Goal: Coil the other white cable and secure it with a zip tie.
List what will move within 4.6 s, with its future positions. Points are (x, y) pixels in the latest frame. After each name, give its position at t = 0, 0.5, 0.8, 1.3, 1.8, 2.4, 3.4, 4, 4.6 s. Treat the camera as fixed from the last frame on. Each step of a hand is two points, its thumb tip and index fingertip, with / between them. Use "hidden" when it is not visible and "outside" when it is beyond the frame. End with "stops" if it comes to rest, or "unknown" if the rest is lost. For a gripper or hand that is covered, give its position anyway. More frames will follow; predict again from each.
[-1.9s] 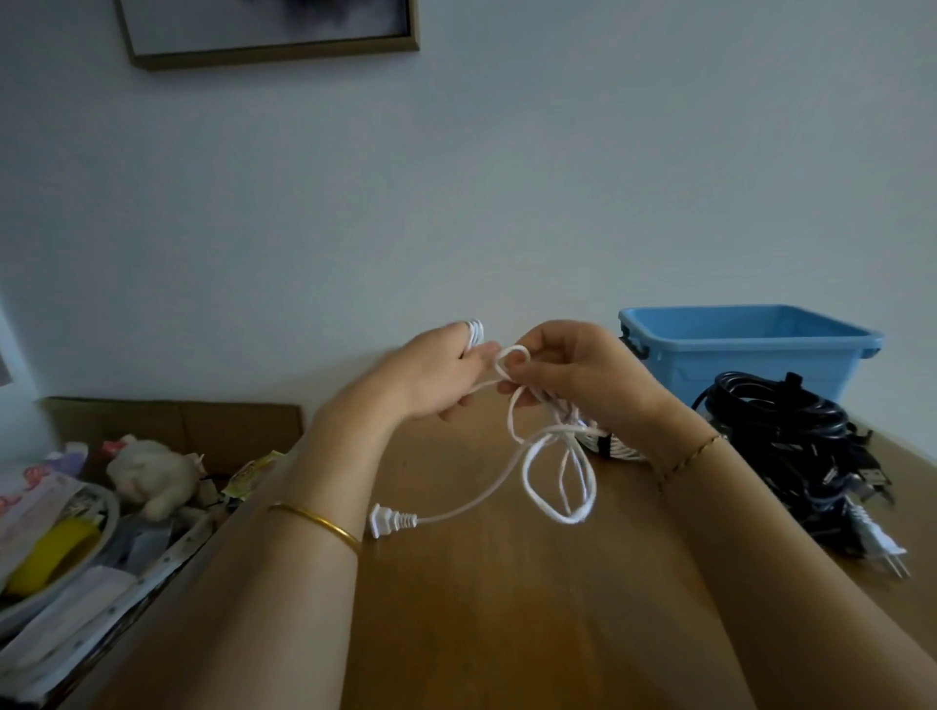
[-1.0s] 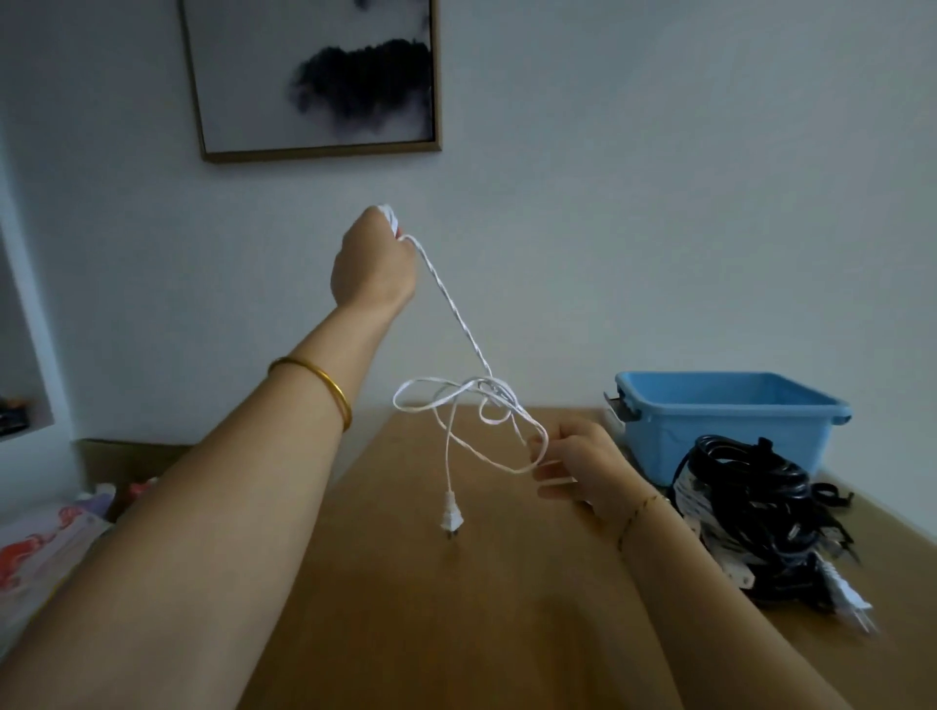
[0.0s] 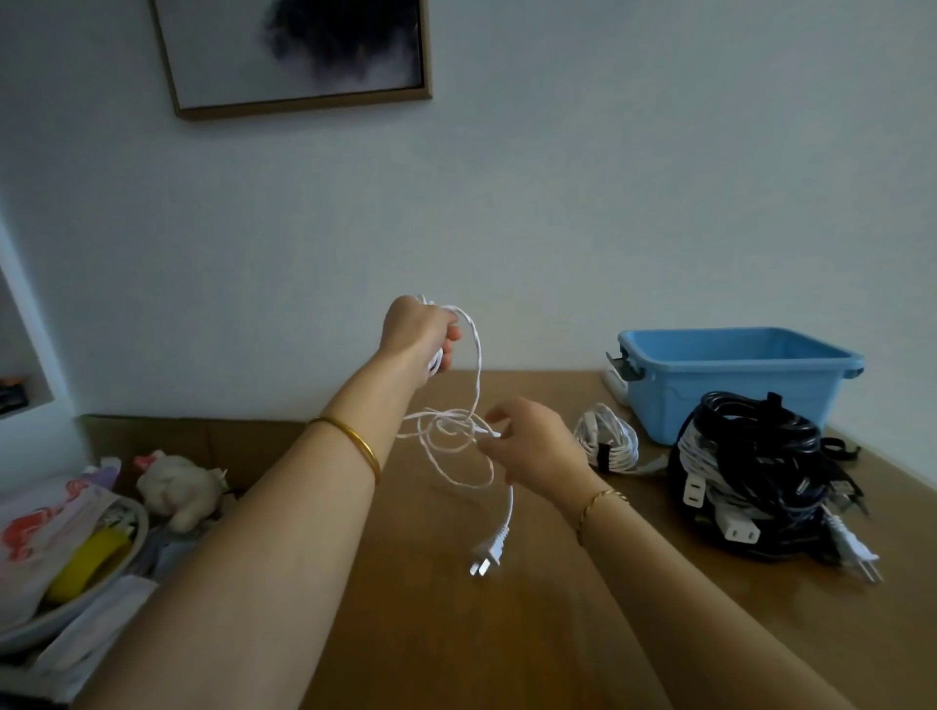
white power cable: (457, 413) (445, 399) (446, 312) (397, 329) (440, 379) (408, 344) (436, 355) (426, 357) (396, 287)
left hand: (444, 322)/(451, 322) (438, 278)/(442, 274) (334, 177)/(334, 169) (352, 188)/(358, 178) (381, 205)/(384, 205) (272, 253)/(294, 234) (336, 268)/(314, 270) (395, 281)/(387, 270) (337, 188)/(317, 175)
right hand: (469, 435)/(486, 415) (462, 406)/(470, 424) (526, 430)/(525, 430) (549, 423)/(529, 404) (451, 367)/(456, 381) (614, 481)/(606, 484) (574, 464)/(579, 479) (450, 459)/(432, 414) (564, 476)/(561, 479)

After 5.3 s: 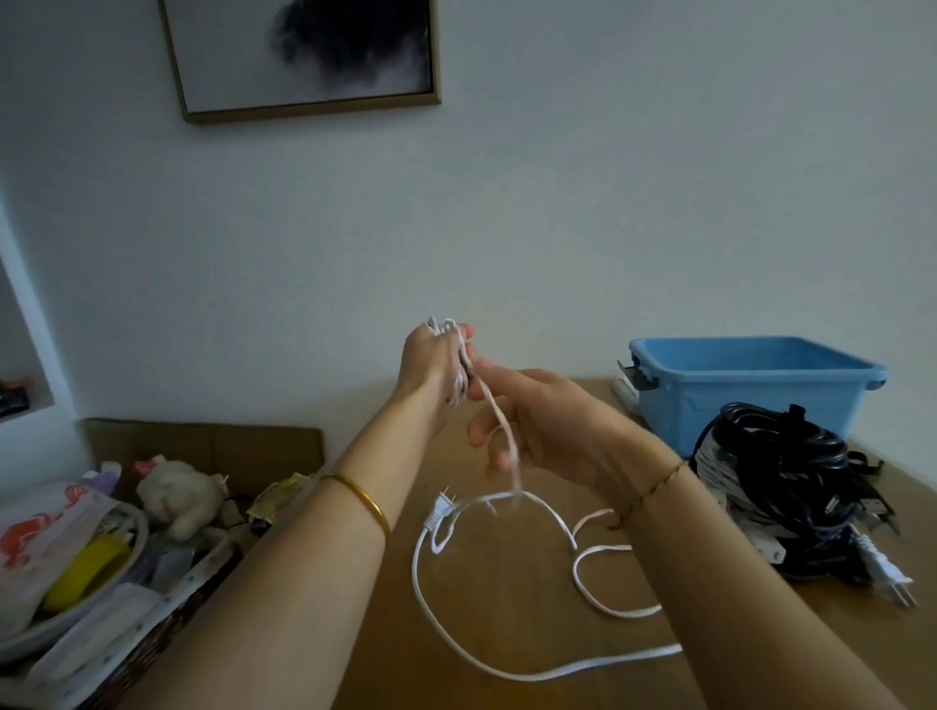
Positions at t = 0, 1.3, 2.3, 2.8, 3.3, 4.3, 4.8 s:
white power cable: (466, 378) (496, 414) (399, 399) (468, 419) (469, 383) (440, 331) (498, 362)
left hand: (456, 333)/(472, 338) (531, 362)/(548, 419) (355, 342)/(382, 349) (480, 381)/(482, 408) (498, 348)/(550, 367) (472, 321)/(461, 334) (513, 371)/(514, 369)
right hand: (469, 358)/(457, 408) (537, 383)/(541, 386) (521, 497)/(518, 504) (526, 352)/(521, 360) (531, 384)/(513, 402) (508, 435)/(497, 428) (537, 392)/(526, 408)

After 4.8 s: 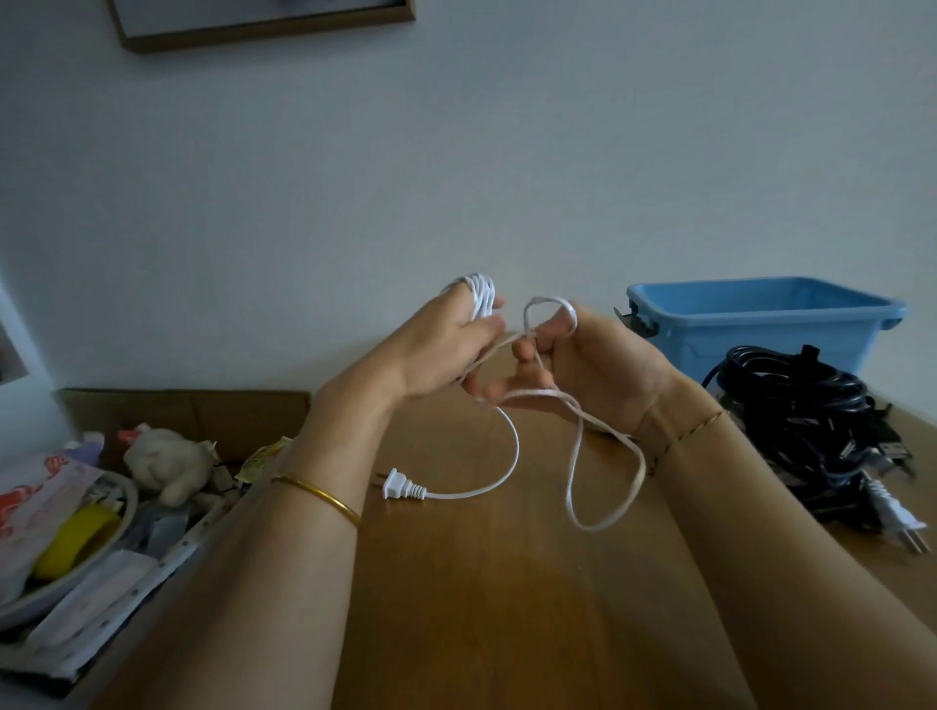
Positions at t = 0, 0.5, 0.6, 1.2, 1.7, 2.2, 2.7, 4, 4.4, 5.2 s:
white power cable: (480, 305) (477, 352) (464, 364) (424, 314) (470, 377) (463, 362) (419, 320) (443, 315) (475, 379) (686, 418)
left hand: (499, 315)/(500, 314) (499, 367)/(500, 384) (503, 364)/(519, 390) (404, 249)/(439, 264) (545, 317)/(512, 360) (502, 318)/(504, 344) unknown
right hand: (525, 336)/(512, 353) (565, 290)/(568, 314) (571, 297)/(570, 323) (495, 424)/(475, 426) (560, 332)/(537, 327) (543, 364)/(534, 365) (528, 375)/(525, 393) (481, 384)/(474, 398) (497, 362)/(505, 358) (684, 333)/(701, 359)

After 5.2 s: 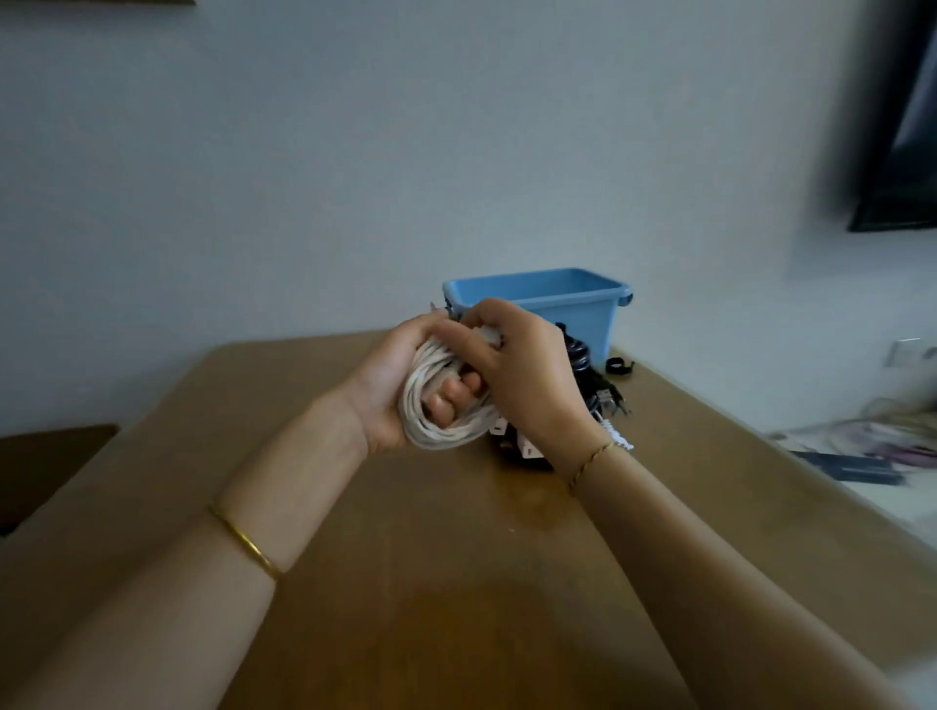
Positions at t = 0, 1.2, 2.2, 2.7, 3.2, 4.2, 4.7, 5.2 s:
white power cable: (447, 392) (581, 278) (403, 336) (390, 328) (384, 318) (401, 290) (371, 300) (381, 311)
black cable tie strap: (621, 366) (618, 361) (417, 322) (398, 327) (385, 316) (402, 311) (376, 295) (379, 310)
left hand: (457, 307)/(485, 354) (568, 235)/(561, 240) (380, 282)/(378, 299) (375, 274)/(371, 292) (372, 264)/(366, 283) (394, 261)/(390, 275) (349, 247)/(349, 264) (360, 257)/(360, 275)
right hand: (437, 321)/(458, 342) (622, 366)/(622, 370) (424, 325)/(405, 333) (408, 306)/(396, 311) (414, 340)/(413, 332) (407, 311)/(411, 324) (394, 293)/(383, 296) (405, 296)/(389, 296)

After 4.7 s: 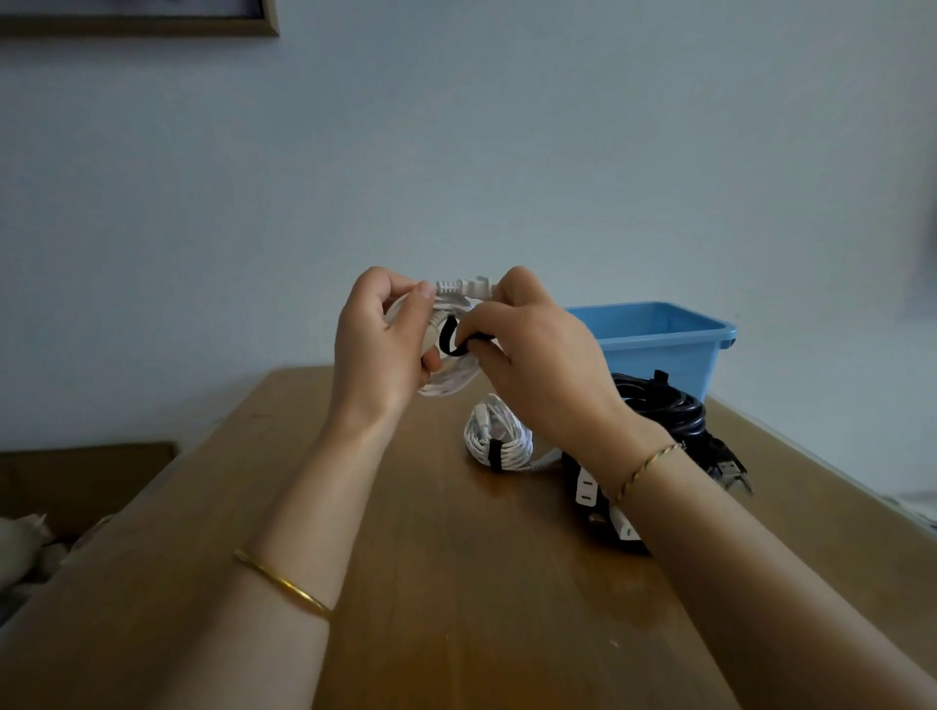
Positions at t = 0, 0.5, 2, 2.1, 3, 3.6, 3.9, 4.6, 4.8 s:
white power cable: (444, 340) (454, 353) (468, 339) (459, 340) (484, 374) (497, 382) (494, 390) (507, 383) (503, 378)
black cable tie strap: (454, 338) (457, 355) (478, 321) (471, 316) (491, 327) (504, 330) (504, 343) (511, 354) (504, 349)
left hand: (422, 280)/(421, 298) (434, 291)/(434, 311) (444, 290)/(443, 286) (438, 287)/(439, 266) (471, 310)/(476, 328) (488, 330)/(474, 290) (491, 340)/(483, 298) (517, 354)/(500, 294) (509, 348)/(489, 291)
right hand: (471, 333)/(457, 336) (483, 337)/(464, 335) (489, 323)/(497, 325) (500, 334)/(502, 332) (495, 308)/(499, 305) (500, 301)/(492, 307) (497, 330)/(487, 334) (497, 330)/(499, 311) (493, 321)/(484, 341)

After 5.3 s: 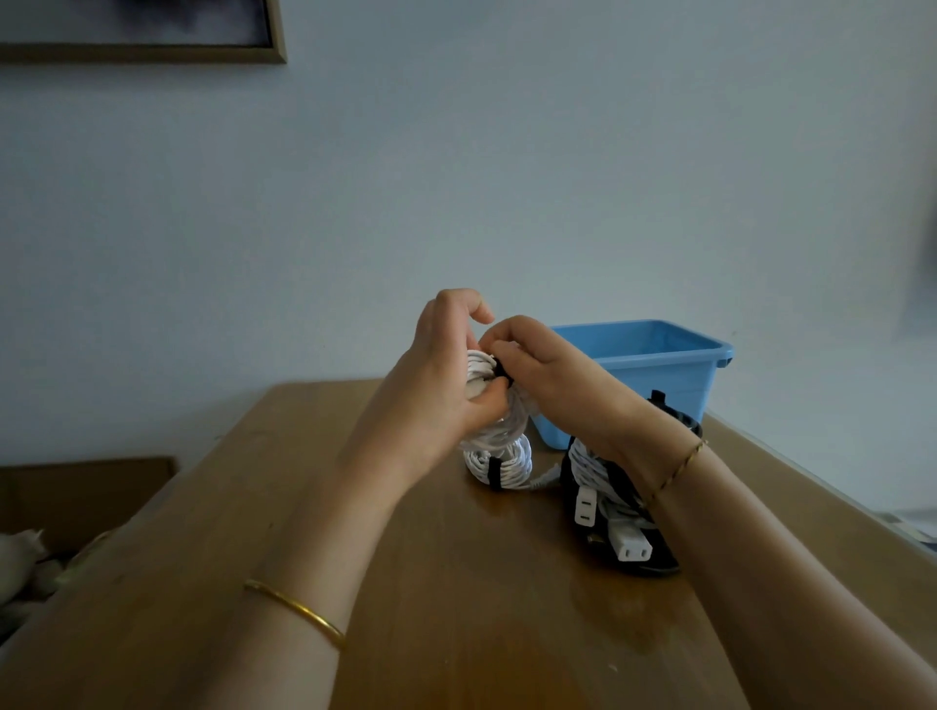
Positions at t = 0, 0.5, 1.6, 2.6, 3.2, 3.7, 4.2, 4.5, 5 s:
white power cable: (498, 401) (503, 395) (638, 327) (636, 331) (588, 340) (602, 336) (616, 327) (615, 334) (606, 342)
black cable tie strap: (501, 370) (514, 360) (646, 289) (657, 283) (594, 305) (595, 308) (613, 302) stops
left hand: (506, 375)/(493, 323) (512, 352)/(478, 295) (646, 316)/(640, 268) (641, 312)/(636, 280) (595, 317)/(604, 288) (597, 321)/(606, 300) (618, 314)/(631, 282) (615, 314)/(626, 285) (619, 323)/(622, 291)
right hand: (493, 342)/(477, 353) (516, 309)/(497, 347) (651, 293)/(634, 259) (652, 289)/(630, 250) (582, 290)/(567, 262) (583, 278)/(581, 253) (598, 272)/(595, 246) (604, 269)/(607, 245) (607, 275)/(614, 247)

